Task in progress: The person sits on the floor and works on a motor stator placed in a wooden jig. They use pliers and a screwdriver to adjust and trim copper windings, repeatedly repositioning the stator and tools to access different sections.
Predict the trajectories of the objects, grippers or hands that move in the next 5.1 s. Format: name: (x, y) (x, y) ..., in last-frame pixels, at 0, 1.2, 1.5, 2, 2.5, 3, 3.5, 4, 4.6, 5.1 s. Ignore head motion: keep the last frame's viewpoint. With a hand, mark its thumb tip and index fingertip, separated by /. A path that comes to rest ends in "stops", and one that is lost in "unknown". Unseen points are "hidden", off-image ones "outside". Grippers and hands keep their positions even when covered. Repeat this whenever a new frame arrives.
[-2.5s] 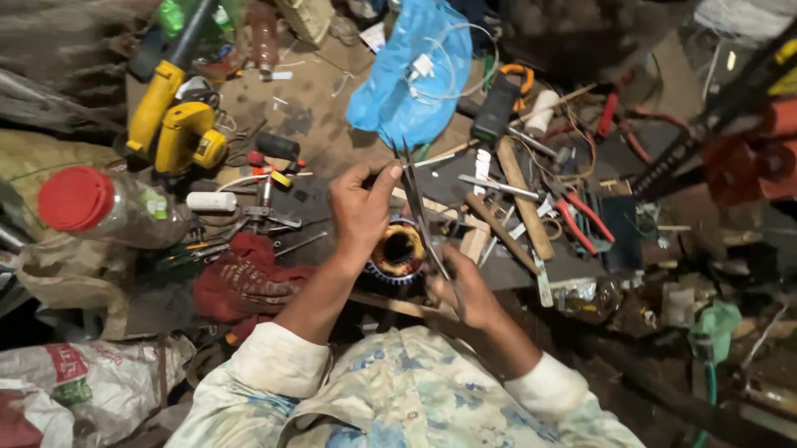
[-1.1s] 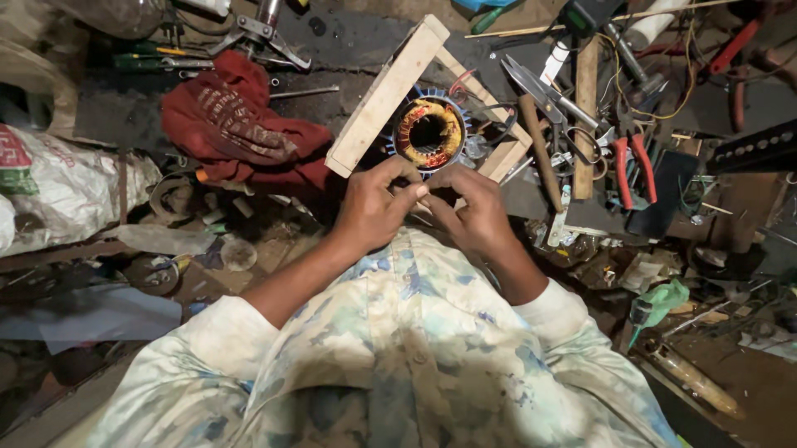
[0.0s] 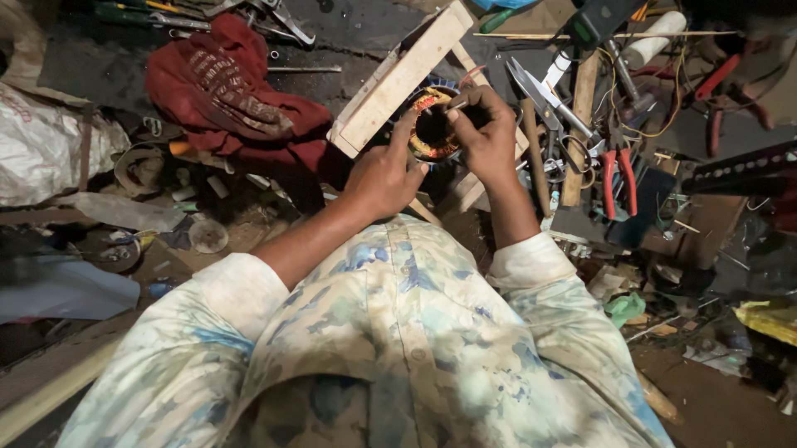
large metal scissors: (550, 115) (550, 115) (550, 115) (550, 115) (550, 115) (569, 137) (569, 161) (537, 202) (572, 187) (584, 151)
small thin insulating strip: (440, 112) (455, 123) (441, 125) (427, 131) (438, 165) (456, 191) (475, 152) (534, 155) (541, 148) (433, 184)
left hand: (428, 165)/(412, 100) (449, 174)/(438, 110) (443, 169)/(430, 102) (422, 185)/(414, 140) (432, 189)/(436, 151) (452, 191)/(456, 183) (473, 157)/(472, 155) (535, 157)/(534, 148) (531, 152)/(533, 142) (424, 191)/(435, 175)
right hand: (447, 106)/(451, 101) (460, 124)/(466, 119) (447, 129)/(453, 119) (436, 137)/(440, 127) (446, 160)/(451, 155) (552, 172)/(573, 152) (540, 181)/(564, 180) (501, 257)/(507, 219) (533, 228)/(538, 203) (558, 185)/(579, 174)

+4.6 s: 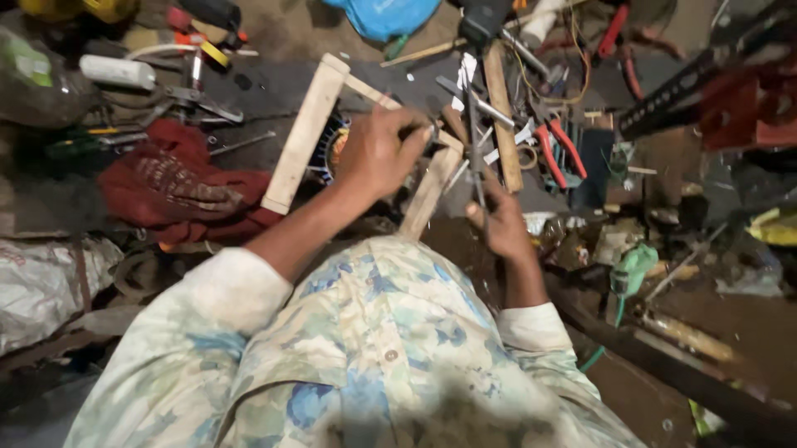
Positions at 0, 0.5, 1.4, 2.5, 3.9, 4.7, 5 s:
large metal scissors: (476, 156) (495, 122) (471, 134) stops
small thin insulating strip: (435, 128) (336, 190) (351, 148) (343, 151) hidden hidden hidden
left hand: (425, 135)/(426, 126) (329, 200)/(333, 181) (360, 200)/(335, 158) (367, 195)/(336, 145) (348, 206)/(337, 148) (341, 208)/(335, 151) (341, 208)/(333, 150)
right hand: (462, 206)/(467, 182) (489, 160)/(504, 144) (364, 146)/(365, 141) (354, 151)/(359, 140) (356, 154)/(356, 142) stops

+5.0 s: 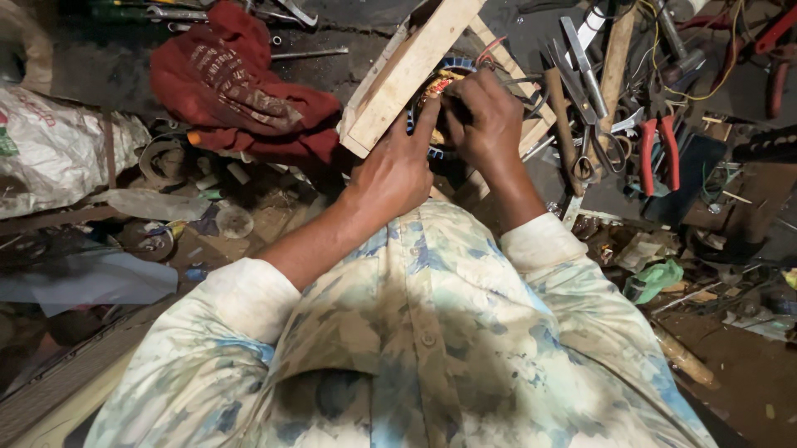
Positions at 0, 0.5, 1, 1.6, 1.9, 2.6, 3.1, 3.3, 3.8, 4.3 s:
left hand: (416, 162)/(429, 93) (419, 161)/(429, 90) (421, 156)/(436, 88) (423, 157)/(443, 90) (424, 155)/(445, 89) (423, 154)/(441, 93) (420, 156)/(443, 94) (418, 153)/(441, 92) (417, 151)/(442, 94) (414, 159)/(433, 88)
right hand: (447, 101)/(450, 89) (449, 98)/(455, 87) (452, 99)/(456, 89) (466, 103)/(467, 86) (458, 100)/(466, 85) (456, 79)/(473, 79) (477, 104)/(476, 93) (472, 106)/(463, 88) (460, 106)/(456, 86) (439, 94)/(457, 85)

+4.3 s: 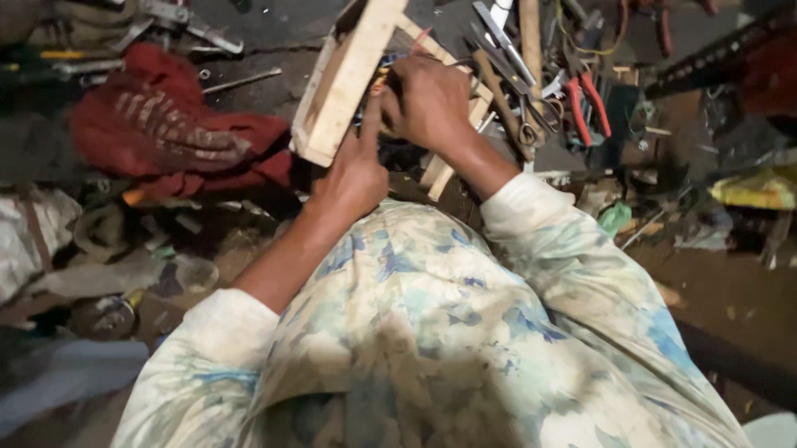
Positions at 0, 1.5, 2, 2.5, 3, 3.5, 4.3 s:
red-handled pliers: (583, 92) (584, 90) (585, 80) (530, 128) (471, 110) (466, 111) (495, 122)
left hand: (371, 158)/(372, 85) (358, 172)/(361, 105) (361, 168)/(363, 103) (366, 152)/(372, 97) (358, 141)/(362, 104) (368, 149)/(373, 111) (374, 155)/(373, 117)
right hand: (379, 91)/(394, 78) (572, 126)/(605, 97) (577, 106)/(589, 88) (583, 176)/(556, 137) (509, 132)/(506, 117) (494, 132)/(496, 116) (537, 151)/(519, 140)

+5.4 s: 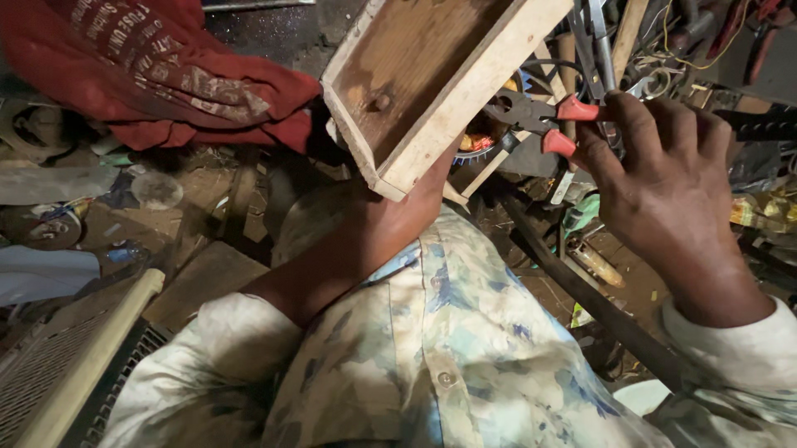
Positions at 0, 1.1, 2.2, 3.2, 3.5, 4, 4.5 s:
red-handled pliers: (558, 123) (551, 131) (566, 128) (558, 136) (559, 145) (585, 147) (601, 148)
left hand: (427, 155)/(445, 111) (421, 154)/(439, 117) (429, 150)/(441, 113) (429, 147)/(448, 101) (409, 151)/(445, 100) (417, 160)/(456, 96) (418, 165)/(454, 93)
right hand: (582, 157)/(588, 126) (579, 160)/(595, 146) (612, 155)/(596, 130) (590, 166)/(592, 149) (592, 185)/(577, 147) (588, 177)/(566, 132) (590, 155)/(578, 121)

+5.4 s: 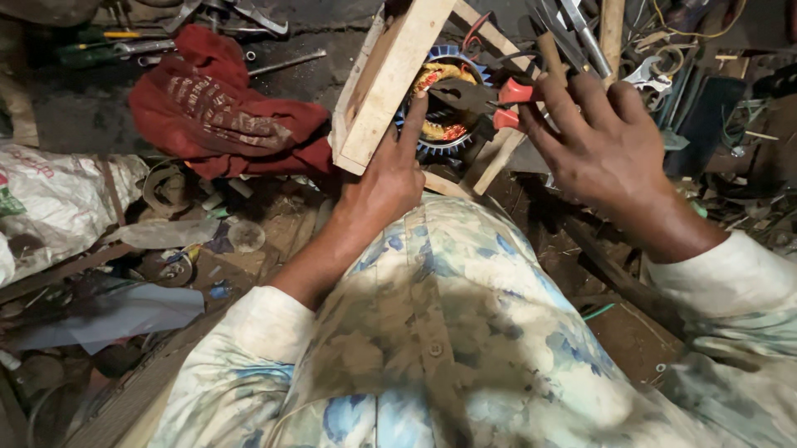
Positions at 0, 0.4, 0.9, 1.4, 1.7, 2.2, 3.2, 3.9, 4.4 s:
red-handled pliers: (506, 105) (503, 107) (508, 113) (616, 88) (608, 65) (572, 34) stops
left hand: (407, 161)/(419, 92) (410, 161)/(420, 91) (410, 161)/(417, 92) (428, 215)/(442, 162) (401, 92)/(392, 38) (400, 103)/(391, 51) (407, 84)/(391, 53) (401, 81)/(392, 52) (407, 108)/(395, 71)
right hand: (554, 138)/(531, 106) (557, 141)/(542, 116) (571, 151)/(543, 139) (617, 134)/(626, 121) (601, 112)/(616, 93) (488, 139)/(499, 116) (455, 119)/(447, 89) (463, 115)/(472, 99) (545, 67)/(549, 50)

